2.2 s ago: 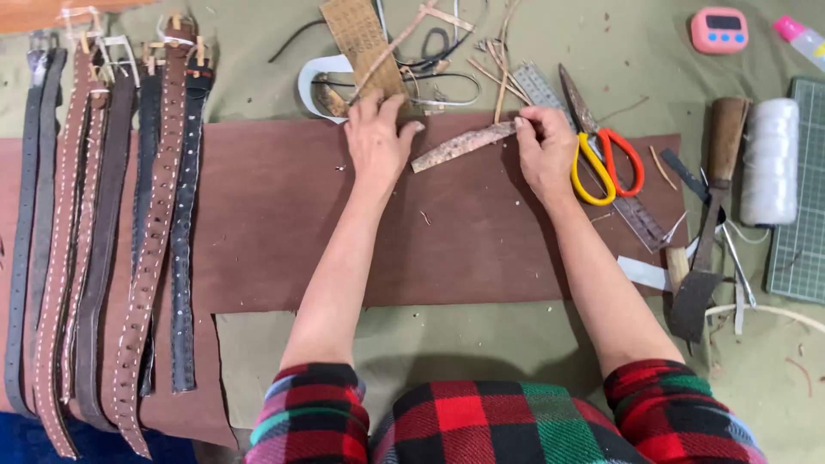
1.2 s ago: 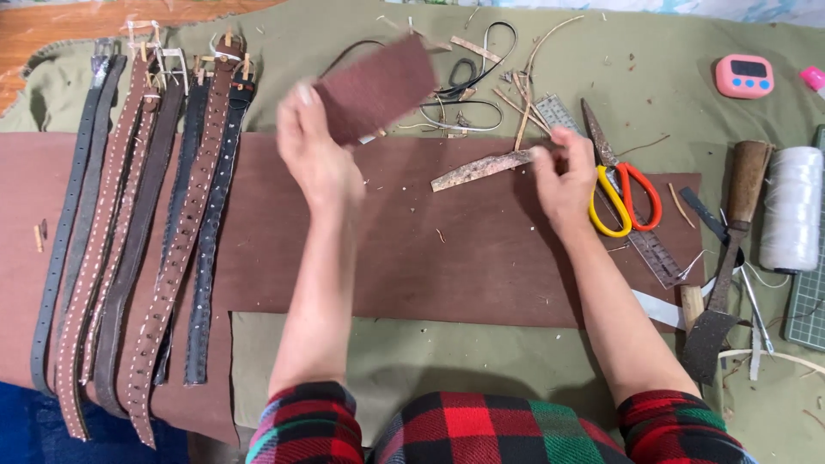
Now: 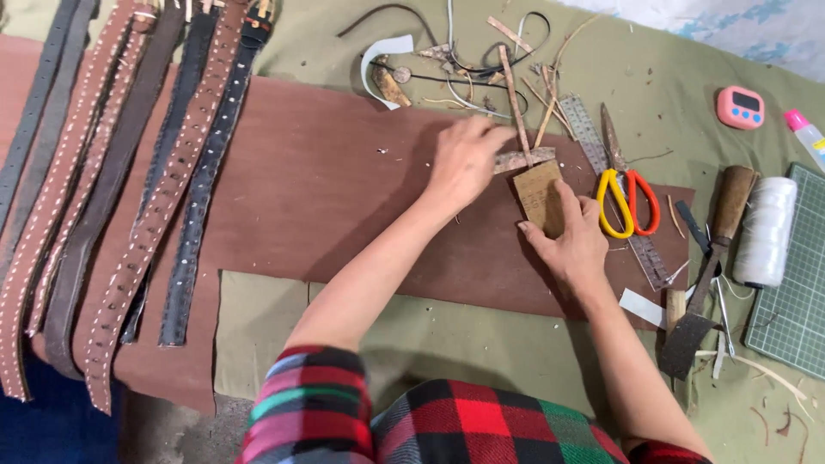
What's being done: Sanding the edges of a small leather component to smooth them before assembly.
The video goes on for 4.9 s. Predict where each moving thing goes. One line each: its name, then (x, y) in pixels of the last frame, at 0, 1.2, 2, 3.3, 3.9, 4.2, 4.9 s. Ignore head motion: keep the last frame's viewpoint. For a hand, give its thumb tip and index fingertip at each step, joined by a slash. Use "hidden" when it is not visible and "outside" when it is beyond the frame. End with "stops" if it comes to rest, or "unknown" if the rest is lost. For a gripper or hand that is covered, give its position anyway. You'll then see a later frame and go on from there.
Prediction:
tan-backed sandpaper sheet: (544, 206) (525, 181) (509, 165) (511, 158) (516, 169) (519, 169) (522, 174)
left hand: (496, 143)/(508, 138) (463, 183)/(469, 163) (460, 182)/(466, 166) (471, 202)/(476, 193) (431, 161)/(430, 140) (467, 180)/(478, 151) (468, 194)/(473, 166)
right hand: (520, 229)/(557, 182) (504, 198)/(518, 165) (493, 180)/(508, 149) (493, 178)/(511, 145) (501, 182)/(518, 151) (504, 177)/(518, 152) (505, 186)/(523, 157)

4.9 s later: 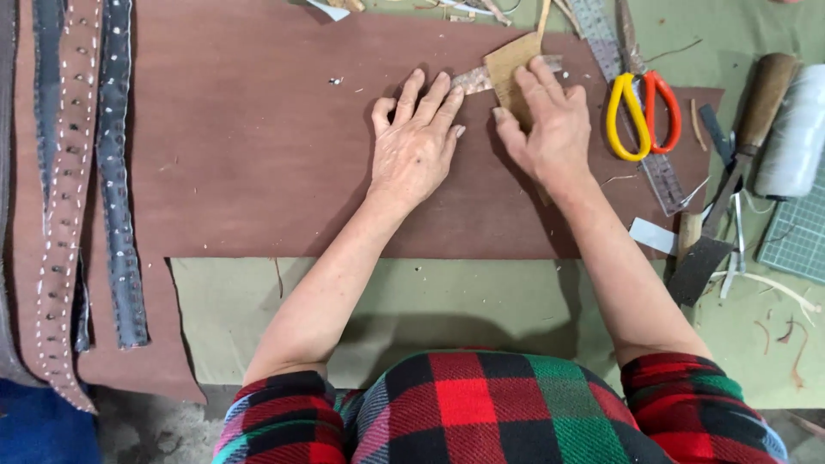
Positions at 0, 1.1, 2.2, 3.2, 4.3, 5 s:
tan-backed sandpaper sheet: (521, 93) (556, 91) (527, 123) (482, 140) (486, 133) (567, 119)
small mottled bark-like strip: (496, 76) (562, 57) (496, 103) (502, 99) (504, 96) (498, 105)
left hand: (454, 126)/(458, 88) (456, 123)/(456, 93) (455, 130)/(446, 116) (451, 129)/(443, 116) (449, 126)/(442, 114) (459, 128)/(449, 114)
right hand: (500, 111)/(521, 69) (535, 100)/(560, 61) (506, 138)/(514, 103) (465, 160)/(478, 116) (470, 153)/(487, 112) (542, 128)/(569, 89)

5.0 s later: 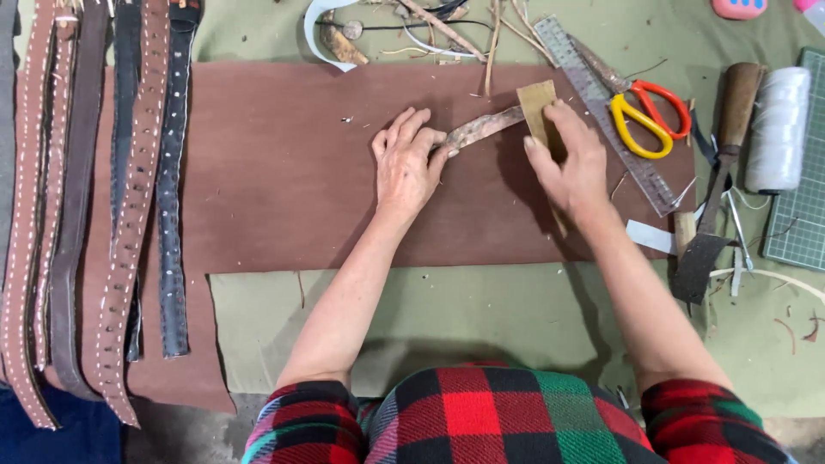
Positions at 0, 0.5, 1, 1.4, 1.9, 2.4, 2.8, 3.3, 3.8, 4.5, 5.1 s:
tan-backed sandpaper sheet: (547, 135) (587, 157) (595, 137) (480, 160) (463, 165) (479, 148) (464, 147) (491, 110) (507, 107) (462, 141) (485, 129)
small mottled bark-like strip: (483, 128) (466, 133) (483, 108) (486, 104) (475, 114) (473, 112) (473, 110) (464, 120) (464, 118) (473, 106) (463, 119)
left hand: (453, 151)/(443, 140) (530, 119)/(531, 118) (434, 109)/(426, 108) (429, 148)/(430, 140) (427, 150)/(431, 146) (426, 149)/(432, 145) (421, 145)/(430, 145) (417, 145)/(430, 151) (424, 148)/(430, 145) stops
right hand: (526, 145)/(544, 109) (591, 139)/(606, 104) (600, 131)/(597, 104) (465, 174)/(470, 137) (453, 183)/(453, 147) (465, 158)/(467, 129) (457, 161)/(460, 128) (479, 117)/(488, 94) (491, 113)/(501, 80) (448, 158)/(453, 121) (472, 120)/(473, 96)

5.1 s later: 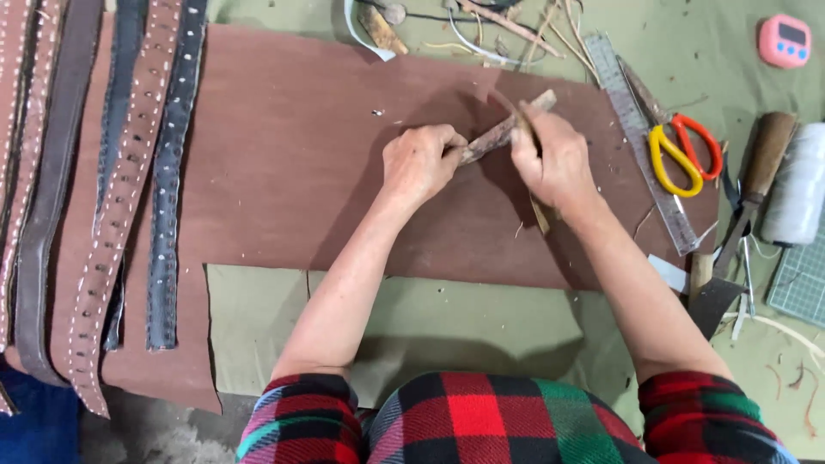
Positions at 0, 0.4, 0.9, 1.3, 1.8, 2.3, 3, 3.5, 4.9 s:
tan-backed sandpaper sheet: (525, 144) (550, 121) (547, 127) (546, 128) (526, 142) (501, 162) (554, 124) (568, 118) (548, 136)
left hand: (457, 152)/(461, 149) (458, 154)/(463, 149) (444, 153)/(460, 159) (458, 150)/(464, 148) (459, 151)/(463, 146) (459, 151)/(465, 148) (460, 150)/(466, 147) (465, 150)/(467, 146) (474, 160)/(473, 158)
right hand: (512, 133)/(517, 107) (532, 129)/(547, 92) (531, 133)/(551, 99) (531, 140)/(551, 104) (510, 157)/(525, 121) (486, 186)/(498, 145) (534, 136)/(556, 99) (547, 134)/(574, 98) (524, 153)/(538, 129)

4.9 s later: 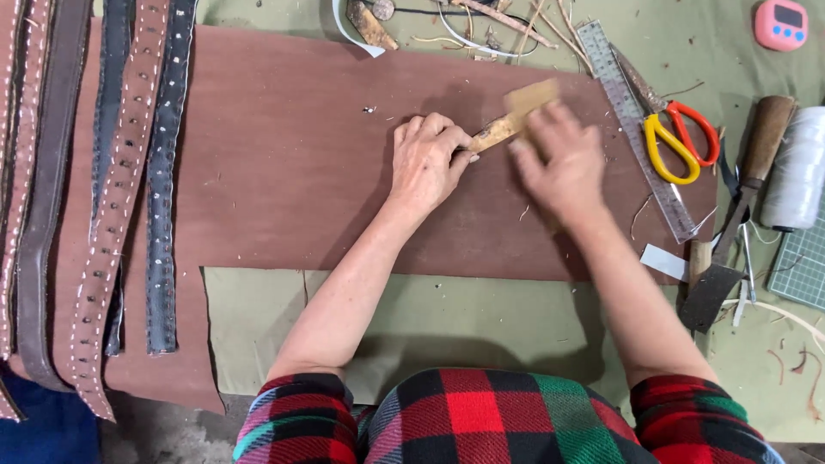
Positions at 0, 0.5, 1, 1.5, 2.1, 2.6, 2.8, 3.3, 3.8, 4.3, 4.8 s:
tan-backed sandpaper sheet: (539, 129) (517, 141) (578, 123) (584, 123) (579, 126) (578, 126) (574, 125) (561, 124) (523, 146) (527, 141) (517, 143)
small mottled bark-like strip: (501, 129) (504, 129) (517, 121) (527, 106) (477, 119) (481, 120) (485, 120) (491, 117) (487, 120) (485, 121) (477, 126)
left hand: (465, 155)/(464, 152) (473, 150)/(466, 143) (477, 140)/(467, 129) (513, 125)/(509, 114) (483, 124)/(467, 123) (455, 120)/(443, 131) (456, 126)/(441, 138) (457, 133)/(455, 128) (457, 132)/(455, 127) (459, 140)/(456, 129) (459, 141)/(456, 128)
right hand: (516, 147)/(528, 121) (498, 160)/(504, 132) (561, 126)/(585, 94) (557, 125)/(589, 94) (558, 128)/(582, 99) (557, 129)/(581, 99) (550, 131)/(574, 98) (536, 138)/(552, 106) (505, 162)/(516, 128) (506, 161)/(524, 126) (498, 164)/(514, 131)

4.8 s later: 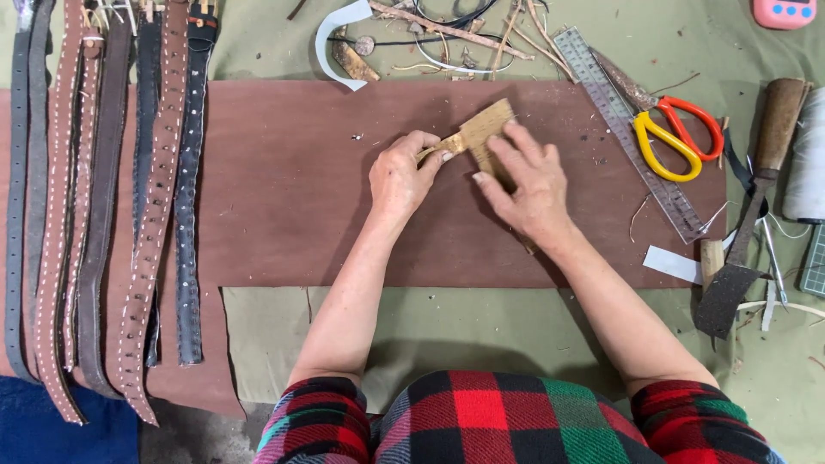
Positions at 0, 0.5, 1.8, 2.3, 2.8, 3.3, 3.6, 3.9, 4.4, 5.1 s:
tan-backed sandpaper sheet: (495, 155) (534, 132) (515, 142) (518, 145) (519, 142) (486, 161) (521, 143) (495, 151) (486, 159) (465, 171)
small mottled bark-like strip: (458, 142) (470, 137) (472, 140) (466, 140) (465, 141) (465, 139) (464, 140) (460, 143) (463, 139) (475, 133)
right hand: (480, 176)/(490, 144) (514, 139)/(532, 105) (500, 144)/(513, 116) (506, 146)/(515, 119) (502, 147)/(518, 115) (467, 174)/(475, 143) (501, 146)/(515, 117) (474, 158)/(485, 131) (475, 165)/(483, 132) (453, 193)/(461, 158)

